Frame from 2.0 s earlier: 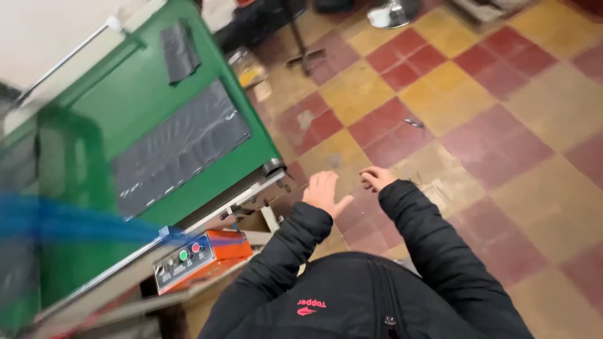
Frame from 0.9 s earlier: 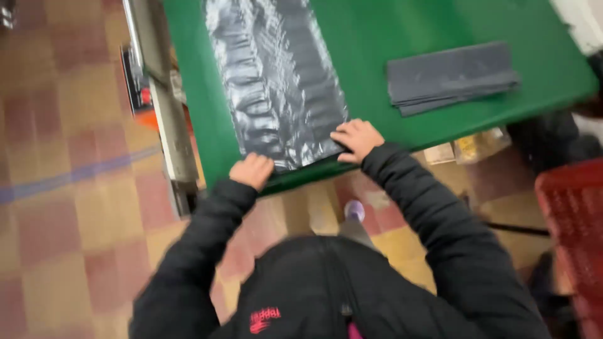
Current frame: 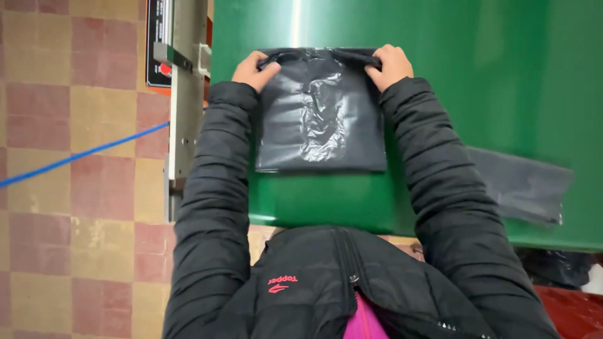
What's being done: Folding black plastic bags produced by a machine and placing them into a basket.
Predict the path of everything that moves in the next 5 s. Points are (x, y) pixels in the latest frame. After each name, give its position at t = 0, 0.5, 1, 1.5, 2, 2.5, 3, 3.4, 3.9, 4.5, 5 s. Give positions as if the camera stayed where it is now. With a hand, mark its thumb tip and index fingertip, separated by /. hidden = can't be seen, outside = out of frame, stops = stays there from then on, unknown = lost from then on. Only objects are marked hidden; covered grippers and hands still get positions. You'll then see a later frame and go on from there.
black plastic bag: (320, 111) (311, 99) (318, 146) (357, 141) (476, 222) outside hidden hidden hidden hidden hidden
black plastic bag: (516, 186) (516, 186) (516, 186) (516, 186) (516, 186) (551, 203) (586, 279) outside (482, 195) (440, 164) (440, 156)
left hand: (273, 62)/(270, 61) (317, 113)/(315, 96) (286, 174)/(263, 138) (313, 140)/(305, 136) (400, 171)/(401, 162) (468, 203)/(476, 197) (508, 239)/(517, 235) (515, 304)/(546, 279) (414, 170)/(416, 151) (402, 178)/(420, 168) (395, 145)/(405, 149)
right hand: (367, 68)/(374, 62) (353, 74)/(353, 63) (360, 167)/(356, 160) (340, 171)/(342, 157) (432, 200)/(488, 187) outside (579, 312)/outside (510, 283)/(504, 270) (500, 166)/(491, 161) (434, 201)/(418, 187) (434, 190)/(422, 179)

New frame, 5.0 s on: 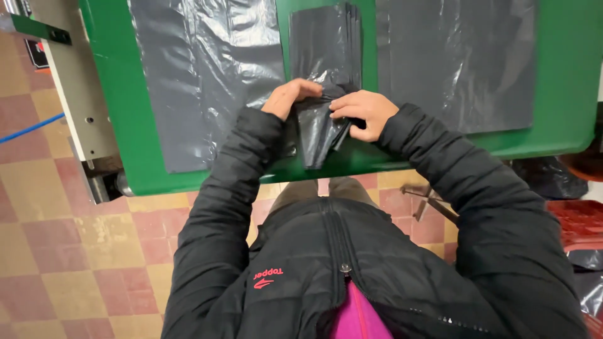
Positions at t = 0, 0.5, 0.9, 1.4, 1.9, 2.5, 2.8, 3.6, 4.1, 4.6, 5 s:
black plastic bag: (325, 85) (328, 55) (343, 40) outside hidden hidden hidden hidden hidden hidden hidden
black plastic bag: (212, 80) (212, 80) (212, 80) (212, 80) (212, 80) (143, 66) (134, 69) (227, 31) (207, 26) (214, 74) (208, 93)
left hand: (298, 84)/(315, 87) (307, 67)/(295, 69) (326, 34)/(318, 26) (435, 154)/(457, 141) (276, 159)/(254, 117) (259, 157)/(248, 134) (226, 156)/(222, 139) outside (220, 21)/(206, 5) (154, 73)/(189, 61) (195, 115)/(192, 110)
right hand: (351, 126)/(334, 116) (356, 52)/(363, 57) (367, 57)/(405, 11) outside (585, 191)/(582, 192) (268, 116)/(278, 133) (277, 127)/(289, 106) outside outside (272, 93)/(265, 93) (245, 119)/(232, 106)

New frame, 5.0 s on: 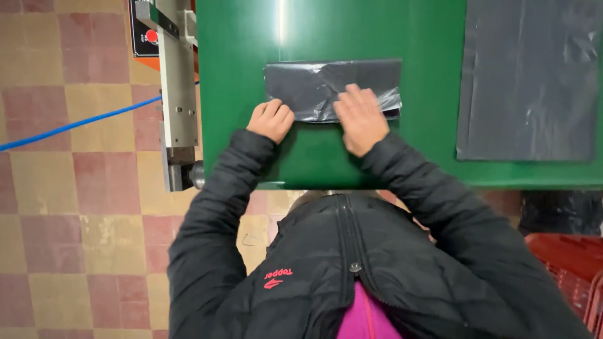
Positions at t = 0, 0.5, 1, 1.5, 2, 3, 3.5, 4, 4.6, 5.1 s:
black plastic bag: (332, 91) (360, 106) (340, 104) (340, 104) (340, 104) (340, 104) (340, 104) (347, 106) (422, 121) (548, 221)
black plastic bag: (529, 80) (529, 80) (529, 80) (506, 27) (472, 58) (472, 84) (491, 86) (490, 90) (445, 180) (424, 245)
left hand: (288, 115)/(288, 109) (335, 102)/(323, 105) (478, 175)/(494, 137) (492, 147)/(491, 133) (510, 3)/outside (432, 41)/(451, 45) (502, 118)/(495, 114) (341, 91)/(325, 65) (407, 114)/(408, 100) (538, 204)/(555, 197)
right hand: (344, 122)/(337, 108) (374, 122)/(365, 111) (544, 137)/(597, 137) outside outside/(598, 23) (562, 87)/(561, 78) (503, 117)/(506, 100) (537, 106)/(534, 95) (477, 203)/(472, 195) (445, 274)/(440, 270)

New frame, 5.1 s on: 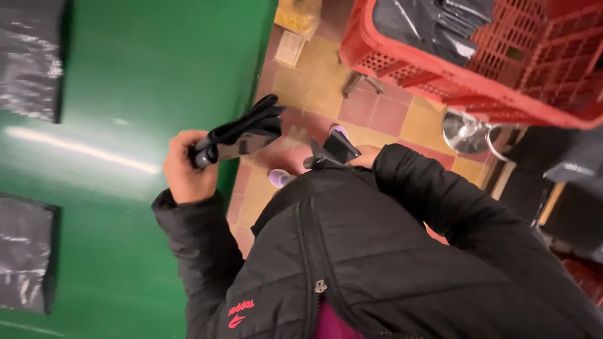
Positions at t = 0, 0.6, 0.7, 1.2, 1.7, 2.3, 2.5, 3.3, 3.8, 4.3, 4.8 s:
black plastic bag: (240, 134) (216, 165) (189, 170) (136, 193) (149, 213) (145, 182) (139, 183) (185, 165) outside hidden hidden
black plastic bag: (334, 151) (338, 118) (326, 111) (146, 137) (124, 181) (138, 177) (134, 179) (184, 156) outside hidden hidden
left hand: (212, 146)/(200, 136) (203, 180)/(182, 179) (176, 184)/(156, 185) (128, 199)/(123, 200) (145, 218)/(135, 220) (141, 212)/(145, 225) (127, 202)/(116, 221) (173, 173)/(148, 178) (276, 142)/(274, 158) (265, 165)/(251, 177) (177, 251)/(140, 260)
right hand: (348, 165)/(348, 162) (353, 122)/(348, 113) (345, 112)/(344, 100) (175, 138)/(155, 114) (168, 180)/(139, 158) (162, 152)/(171, 142) (158, 158)/(162, 144) (199, 130)/(172, 124) outside outside (184, 243)/(142, 241)

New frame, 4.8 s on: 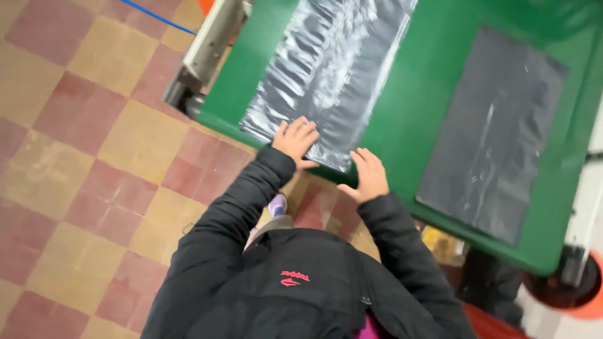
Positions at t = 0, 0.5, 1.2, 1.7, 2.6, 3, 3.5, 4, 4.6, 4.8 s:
black plastic bag: (330, 71) (330, 68) (363, 94) (360, 83) (354, 109) (348, 117) (348, 120) (366, 108) (377, 119) (369, 113)
left hand: (316, 165)/(315, 134) (272, 149)/(276, 136) (340, 36)/(332, 30) (346, 67)/(357, 77) (325, 135)/(321, 132) outside (247, 5)/outside (347, 114)/(348, 127) (362, 99)/(351, 97) (359, 92)/(346, 87)
right hand: (344, 185)/(358, 156) (349, 161)/(349, 153) (413, 73)/(428, 59) (402, 73)/(401, 64) (328, 144)/(329, 123) (345, 156)/(335, 138) (337, 160)/(332, 136) (337, 151)/(334, 138) (386, 145)/(382, 145) (467, 185)/(473, 183)

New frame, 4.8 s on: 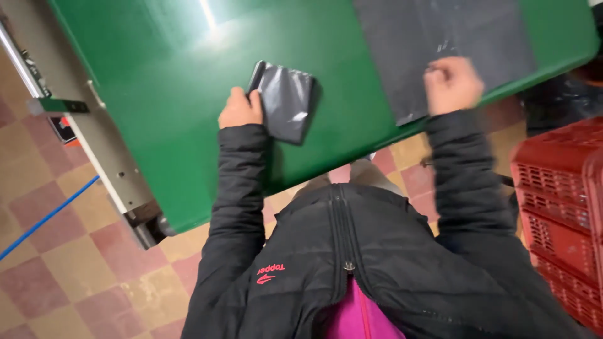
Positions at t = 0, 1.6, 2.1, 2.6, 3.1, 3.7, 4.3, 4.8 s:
black plastic bag: (283, 102) (269, 128) (270, 115) (285, 154) (275, 135) stops
black plastic bag: (443, 49) outside outside outside (376, 54) (413, 42) (435, 39) (338, 19)
left hand: (256, 92)/(243, 99) (250, 123)/(237, 112) (250, 102)/(227, 94) (267, 146)/(243, 136) (311, 144)/(283, 118) (383, 141)/(385, 129) (382, 127)/(383, 110) (275, 54)/(281, 66)
right hand: (428, 75)/(434, 67) outside unknown

